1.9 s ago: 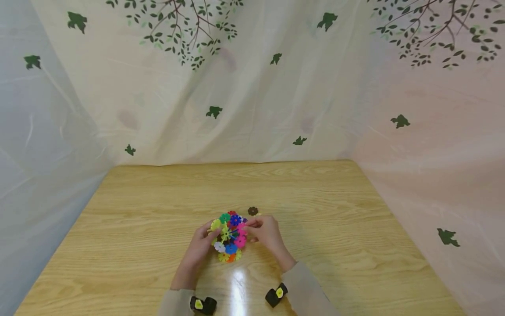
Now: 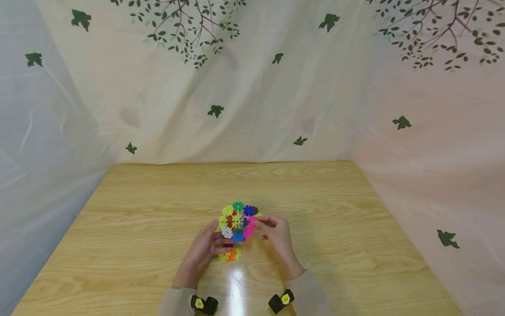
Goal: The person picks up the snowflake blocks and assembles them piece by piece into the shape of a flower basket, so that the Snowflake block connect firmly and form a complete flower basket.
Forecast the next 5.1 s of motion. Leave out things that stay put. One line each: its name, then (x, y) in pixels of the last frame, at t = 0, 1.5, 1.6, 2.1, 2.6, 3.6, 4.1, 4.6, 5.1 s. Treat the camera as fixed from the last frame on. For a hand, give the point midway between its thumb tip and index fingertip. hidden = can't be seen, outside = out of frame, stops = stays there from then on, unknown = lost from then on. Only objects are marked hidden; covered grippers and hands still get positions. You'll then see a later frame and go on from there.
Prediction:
multicolored snowflake block basket: (238, 223) (235, 228) (236, 228) (237, 229) (239, 230) (216, 219) (218, 220) (222, 223) (236, 229)
green snowflake block: hidden hidden hidden hidden hidden (240, 234) (238, 234) (244, 227) (257, 218)
left hand: (223, 220) (224, 224) (225, 224) (227, 226) (228, 227) (201, 214) (204, 217) (210, 219) (225, 222)
right hand: (256, 220) (255, 224) (254, 224) (255, 223) (255, 222) (248, 232) (240, 236) (247, 229) (260, 215)

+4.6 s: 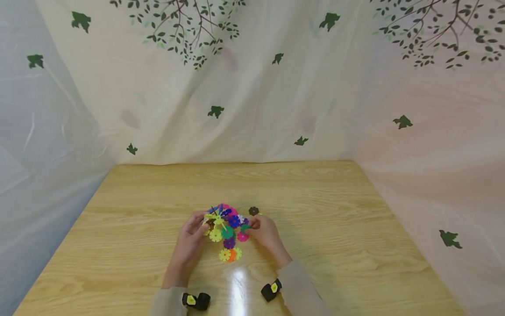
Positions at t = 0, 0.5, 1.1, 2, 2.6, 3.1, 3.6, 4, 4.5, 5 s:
multicolored snowflake block basket: (223, 223) (237, 229) (236, 235) (235, 240) (235, 241) (214, 240) (214, 237) (221, 234) (225, 233) (225, 233)
green snowflake block: (245, 227) (258, 218) (257, 222) (254, 228) (252, 231) (228, 225) (227, 223) (233, 218) (238, 217) (238, 219)
pink snowflake block: (243, 236) (243, 236) (243, 236) (243, 236) (243, 236) (243, 236) (244, 233) (247, 219) (246, 222) (245, 226)
left hand: (210, 220) (226, 222) (231, 225) (233, 234) (231, 234) (210, 231) (208, 229) (215, 228) (220, 228) (221, 228)
right hand: (248, 229) (261, 215) (260, 221) (257, 226) (253, 233) (255, 230) (245, 239) (250, 220) (247, 223) (247, 227)

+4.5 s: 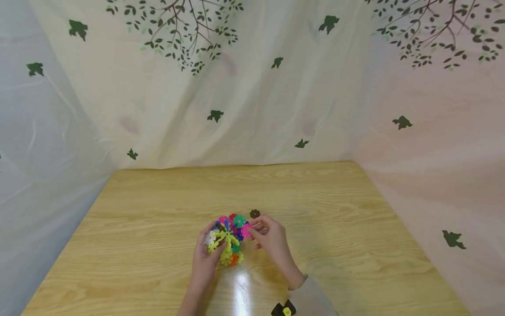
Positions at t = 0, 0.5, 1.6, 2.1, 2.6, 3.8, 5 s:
multicolored snowflake block basket: (226, 237) (227, 238) (232, 242) (236, 242) (239, 247) (214, 242) (215, 241)
green snowflake block: (239, 221) (239, 223) (244, 227) (247, 225) (244, 227) (207, 224) (209, 223)
pink snowflake block: (247, 231) (247, 234) (248, 238) (253, 235) (254, 234) (219, 224) (221, 223)
purple snowflake block: hidden hidden hidden hidden hidden (233, 248) (238, 239)
left hand: (221, 232) (222, 233) (227, 235) (233, 238) (237, 244) (212, 243) (213, 243)
right hand: (249, 227) (248, 230) (248, 239) (253, 234) (255, 231) (243, 243) (241, 236)

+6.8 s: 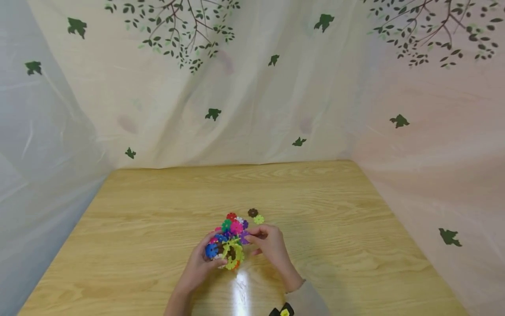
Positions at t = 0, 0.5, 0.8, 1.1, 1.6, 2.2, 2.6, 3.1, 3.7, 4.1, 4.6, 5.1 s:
multicolored snowflake block basket: (227, 244) (224, 243) (217, 243) (216, 244) (215, 227) (222, 221) (225, 224) (229, 229) (232, 232) (235, 231) (219, 229) (205, 229)
green snowflake block: (226, 226) (223, 225) (215, 225) (214, 226) (213, 209) (215, 205) (219, 210) (224, 212) (229, 216) (232, 216) (210, 214) (193, 216)
pink snowflake block: (237, 227) (234, 226) (227, 227) (226, 228) (225, 211) (226, 205) (229, 208) (235, 212) (239, 216) (242, 215) (221, 212) (203, 211)
purple snowflake block: (245, 237) (241, 236) (235, 236) (234, 237) (234, 220) (237, 209) (239, 212) (245, 219) (247, 222) (250, 221) (231, 216) (214, 214)
yellow snowflake block: (259, 219) (259, 219) (259, 219) (259, 219) (257, 216) (249, 218) (245, 226) (247, 232) (248, 235) (250, 234) (236, 227) (220, 224)
left hand: (227, 245) (222, 244) (216, 245) (214, 246) (213, 228) (223, 225) (227, 230) (231, 235) (233, 240) (236, 239) (221, 236) (208, 235)
right hand: (247, 234) (248, 230) (260, 221) (260, 221) (260, 213) (254, 215) (249, 223) (251, 230) (252, 232) (253, 230) (251, 231) (237, 257)

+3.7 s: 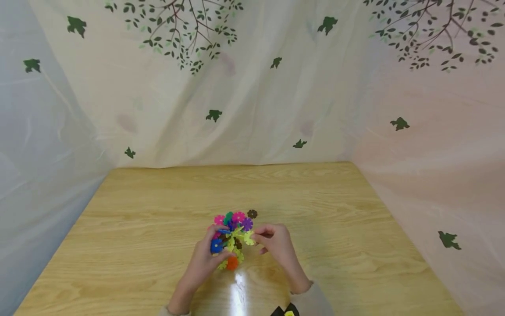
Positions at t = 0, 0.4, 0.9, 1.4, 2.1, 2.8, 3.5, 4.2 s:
multicolored snowflake block basket: (232, 234) (235, 233) (219, 231) (205, 231) (215, 232) (217, 234) (215, 233) (213, 233)
green snowflake block: (229, 219) (232, 218) (210, 216) (192, 218) (203, 220) stops
pink snowflake block: (239, 218) (242, 217) (221, 214) (203, 213) (214, 216) (216, 217) (215, 216) (212, 215)
purple snowflake block: (247, 224) (250, 223) (231, 218) (214, 216) (225, 217) (227, 220) (226, 219) (224, 217)
yellow snowflake block: (249, 238) (250, 236) (236, 230) (221, 226) (231, 229) (233, 231) (231, 229) (230, 228)
yellow snowflake block: (239, 257) (239, 257) (239, 257) (238, 256) (247, 243) (256, 237) (259, 232) (259, 229)
orange snowflake block: (232, 263) (232, 263) (232, 263) (232, 263) (239, 248) (250, 240) (247, 247) (247, 247)
left hand: (234, 242) (236, 241) (221, 238) (207, 237) (216, 240) (218, 241) (214, 236) (207, 232)
right hand: (252, 234) (253, 232) (251, 233) (237, 260) (245, 248) (256, 242) (261, 232) (261, 231)

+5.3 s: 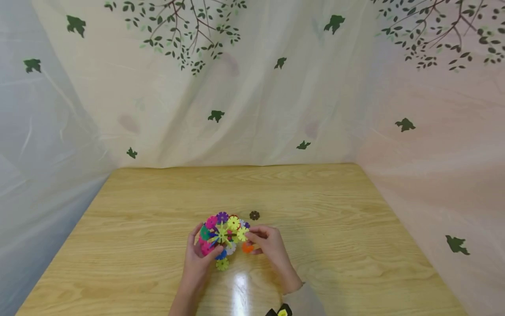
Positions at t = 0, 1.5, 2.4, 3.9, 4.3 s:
multicolored snowflake block basket: (223, 235) (225, 242) (228, 245) (213, 247) (213, 248)
green snowflake block: (206, 232) (213, 246) (220, 251) (207, 255) (206, 255)
pink snowflake block: (211, 223) (216, 235) (219, 238) (200, 246) (199, 245)
purple snowflake block: (223, 218) (226, 227) (225, 227) (200, 235) (200, 233)
yellow snowflake block: (234, 223) (236, 230) (236, 227) (211, 229) (211, 229)
yellow snowflake block: (242, 233) (242, 240) (245, 235) (223, 229) (222, 229)
left hand: (214, 235) (225, 242) (225, 243) (212, 246) (212, 246)
right hand: (247, 232) (245, 242) (249, 233) (249, 234) (250, 245)

